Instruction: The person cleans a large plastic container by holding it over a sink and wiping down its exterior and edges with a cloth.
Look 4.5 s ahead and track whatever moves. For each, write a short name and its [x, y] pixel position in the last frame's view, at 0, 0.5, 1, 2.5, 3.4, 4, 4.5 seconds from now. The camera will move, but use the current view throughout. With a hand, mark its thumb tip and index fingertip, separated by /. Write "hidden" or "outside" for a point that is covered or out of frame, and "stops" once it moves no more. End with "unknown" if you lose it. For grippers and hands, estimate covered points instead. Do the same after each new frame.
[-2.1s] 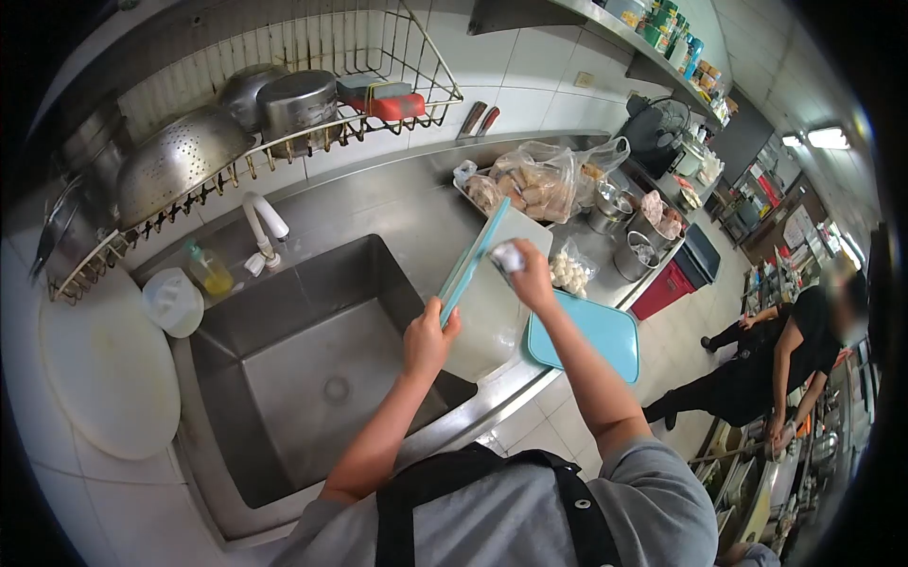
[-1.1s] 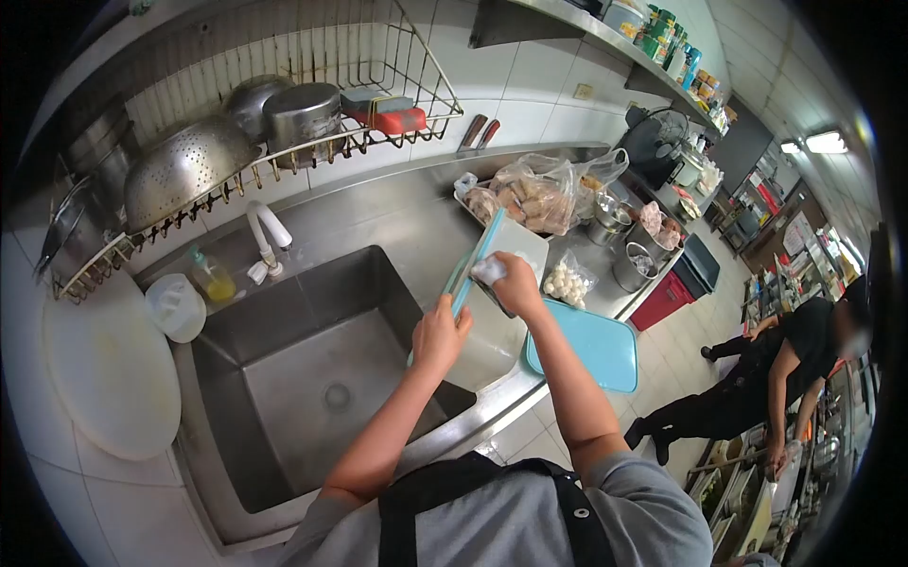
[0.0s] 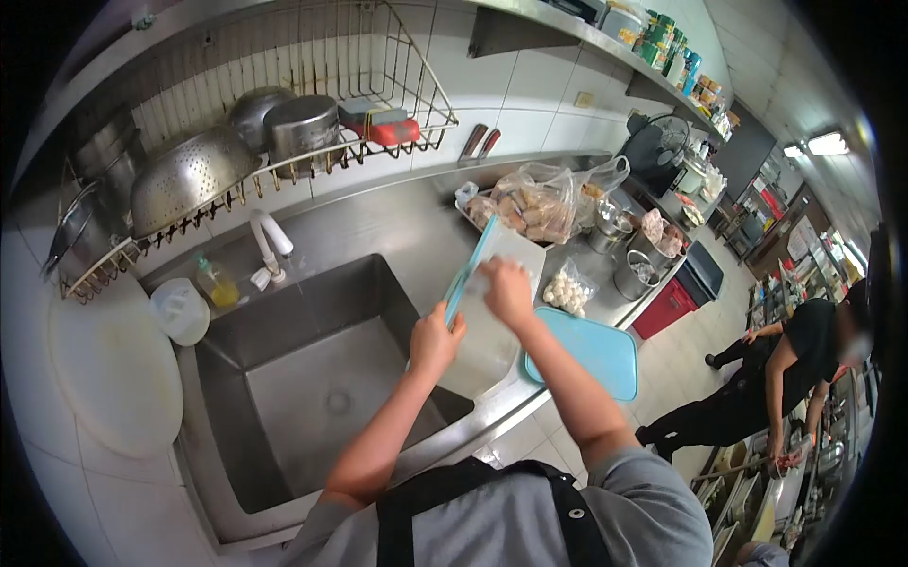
large translucent plastic container with blue handle: [485, 309] [488, 308] [487, 312] [492, 311] [466, 279] [473, 273] [480, 277]
white and dark cleaning cloth: [480, 282] [473, 284] [495, 243] [513, 246] [495, 262] [496, 217] [500, 219]
left hand: [461, 315]/[448, 306] [461, 316]/[455, 292] [464, 315]/[453, 298] [452, 356]/[444, 351] [474, 210]/[449, 212] [444, 213]/[437, 226] [449, 214]/[441, 232]
right hand: [487, 287]/[483, 272] [479, 277]/[481, 266] [500, 251]/[499, 239] [511, 250]/[519, 239] [495, 267]/[498, 247] [496, 216]/[501, 203] [510, 231]/[499, 205]

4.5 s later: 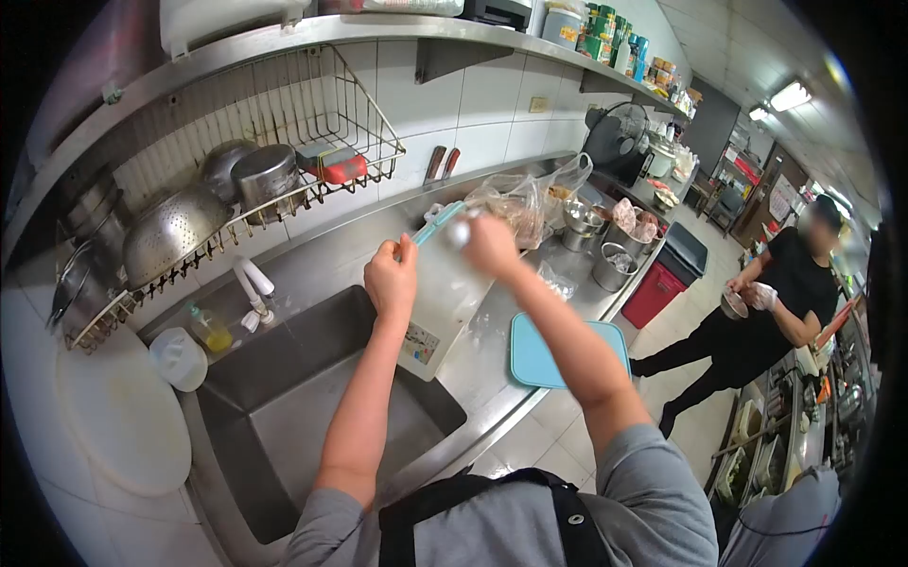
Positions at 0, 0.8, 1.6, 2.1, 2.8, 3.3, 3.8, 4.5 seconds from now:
white and dark cleaning cloth: [457, 234] [471, 222] [459, 238] [477, 216] [468, 212] [506, 232] [477, 280] [492, 273]
left hand: [404, 236]/[401, 255] [420, 249]/[401, 266] [416, 247]/[397, 269] [417, 249]/[402, 271] [417, 252]/[402, 273] [418, 247]/[399, 269] stops
right hand: [468, 243]/[454, 221] [475, 229]/[470, 214] [464, 240]/[455, 222] [485, 229]/[477, 210] [476, 221]/[467, 205] [511, 241]/[511, 222] [464, 274]/[472, 258] [477, 270]/[491, 262]

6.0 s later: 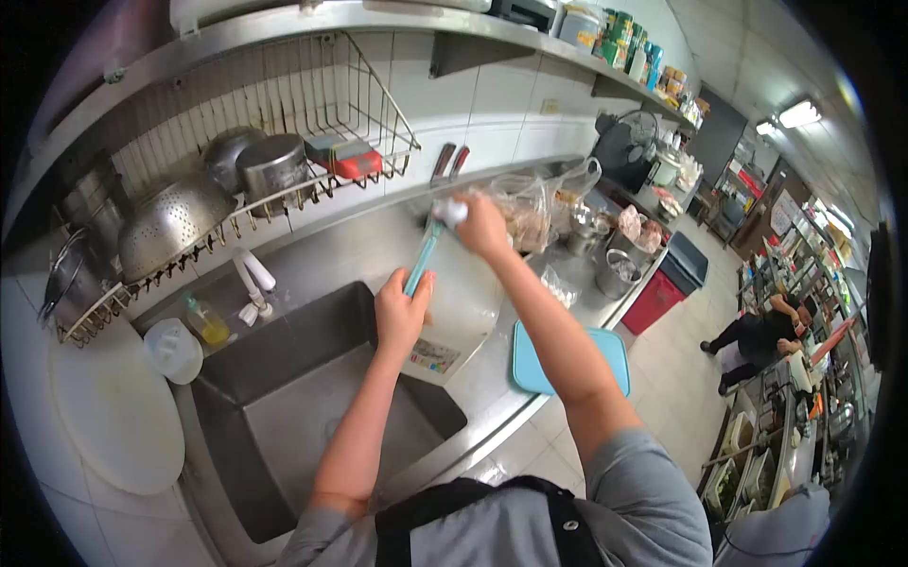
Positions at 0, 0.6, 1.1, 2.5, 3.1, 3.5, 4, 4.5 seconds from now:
large translucent plastic container with blue handle: [450, 301] [445, 302] [439, 310] [430, 313] [433, 310] [436, 310] [434, 317] [441, 321]
white and dark cleaning cloth: [448, 213] [460, 216] [502, 275] [435, 234] [441, 231] [464, 218] [443, 240] [484, 232]
left hand: [432, 270]/[422, 287] [431, 263]/[412, 261] [421, 262]/[422, 239] [425, 254]/[409, 256] [432, 246]/[414, 249] [428, 252]/[409, 255] [432, 257]/[412, 255] [440, 267]/[415, 267]
right hand: [439, 218]/[451, 200] [465, 223]/[465, 198] [487, 272]/[497, 257] [446, 231]/[429, 216] [450, 224]/[434, 211] [462, 219]/[456, 207] [448, 241]/[437, 228] [482, 233]/[475, 222]

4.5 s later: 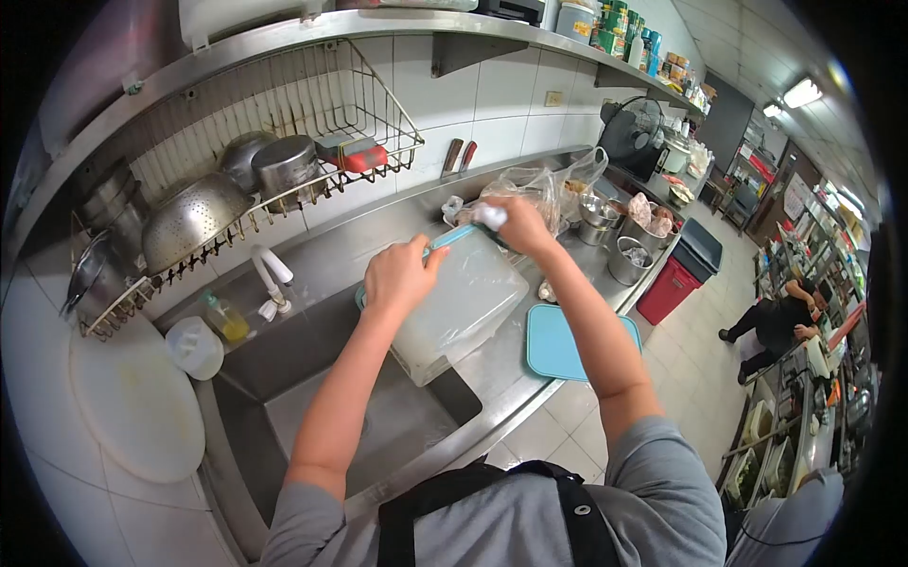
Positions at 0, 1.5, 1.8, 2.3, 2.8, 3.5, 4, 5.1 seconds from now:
white and dark cleaning cloth: [488, 217] [473, 226] [468, 229] [488, 207] [465, 221] [475, 216] [458, 229] [466, 234]
left hand: [446, 250]/[423, 251] [466, 248]/[441, 253] [463, 248]/[439, 251] [443, 246]/[421, 252] [450, 245]/[435, 242] [440, 251]/[419, 254] [453, 250]/[429, 249] [453, 258]/[426, 256]
right hand: [485, 218]/[479, 208] [485, 221]/[468, 214] [479, 219]/[464, 212] [474, 208]/[472, 204] [461, 226]/[454, 209] [469, 225]/[460, 217] [464, 231]/[450, 222] [466, 235]/[454, 223]

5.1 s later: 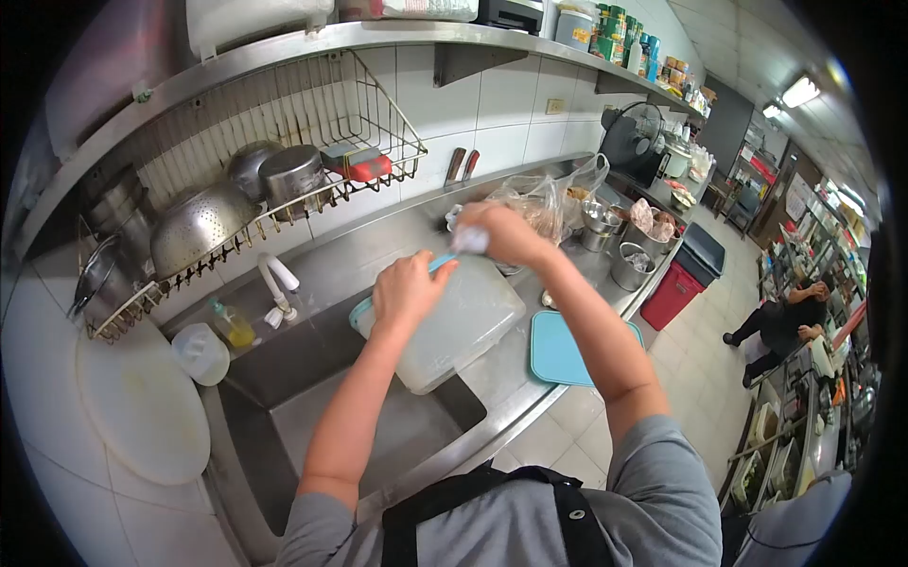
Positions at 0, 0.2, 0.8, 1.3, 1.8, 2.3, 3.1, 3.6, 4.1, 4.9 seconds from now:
large translucent plastic container with blue handle: [443, 318] [444, 318] [436, 317] [491, 313] [499, 308] [496, 304] [487, 303] [481, 297] stops
white and dark cleaning cloth: [470, 241] [485, 232] [495, 244] [471, 265] [465, 299] [461, 302] [475, 304] [471, 345] [484, 313] [474, 325]
left hand: [457, 265]/[430, 263] [454, 263]/[428, 261] [428, 270]/[403, 279] [461, 302]/[442, 303] [455, 333]/[447, 330] [458, 333]/[450, 331] [471, 348]/[459, 341] [473, 346]/[463, 346] [478, 357]/[468, 356] [474, 358]/[466, 349]
right hand: [469, 242]/[458, 231] [482, 235]/[472, 226] [482, 243]/[477, 234] [467, 264]/[467, 253] [465, 301]/[457, 289] [461, 302]/[456, 291] [468, 304]/[476, 296] [466, 339]/[472, 332] [475, 312]/[486, 312] [465, 324]/[476, 314]

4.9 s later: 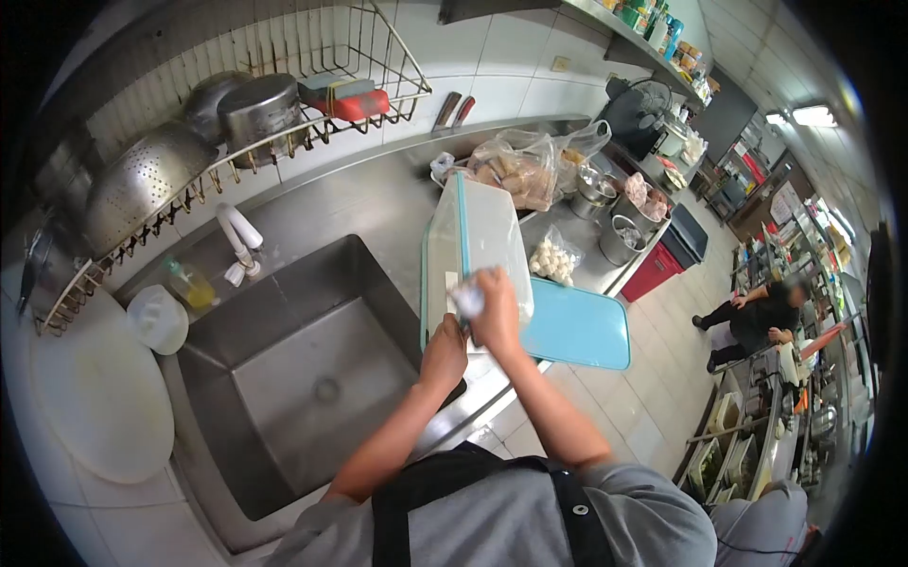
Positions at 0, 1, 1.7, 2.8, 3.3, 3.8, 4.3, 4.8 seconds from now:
white and dark cleaning cloth: [467, 299] [472, 325] [472, 325] [475, 326] [465, 268] [464, 284] [485, 251] [463, 268]
left hand: [461, 333]/[452, 322] [459, 331]/[453, 330] [468, 331]/[450, 326] [457, 326]/[448, 310] [460, 329]/[449, 321] [457, 326]/[439, 310] [437, 310]/[434, 311] [447, 318]/[445, 315]
right hand: [457, 297]/[470, 286] [463, 315]/[481, 312] [460, 308]/[482, 310] [474, 316]/[477, 298] [454, 273]/[460, 259] [453, 277]/[464, 268] [485, 246]/[481, 234] [453, 266]/[460, 260]

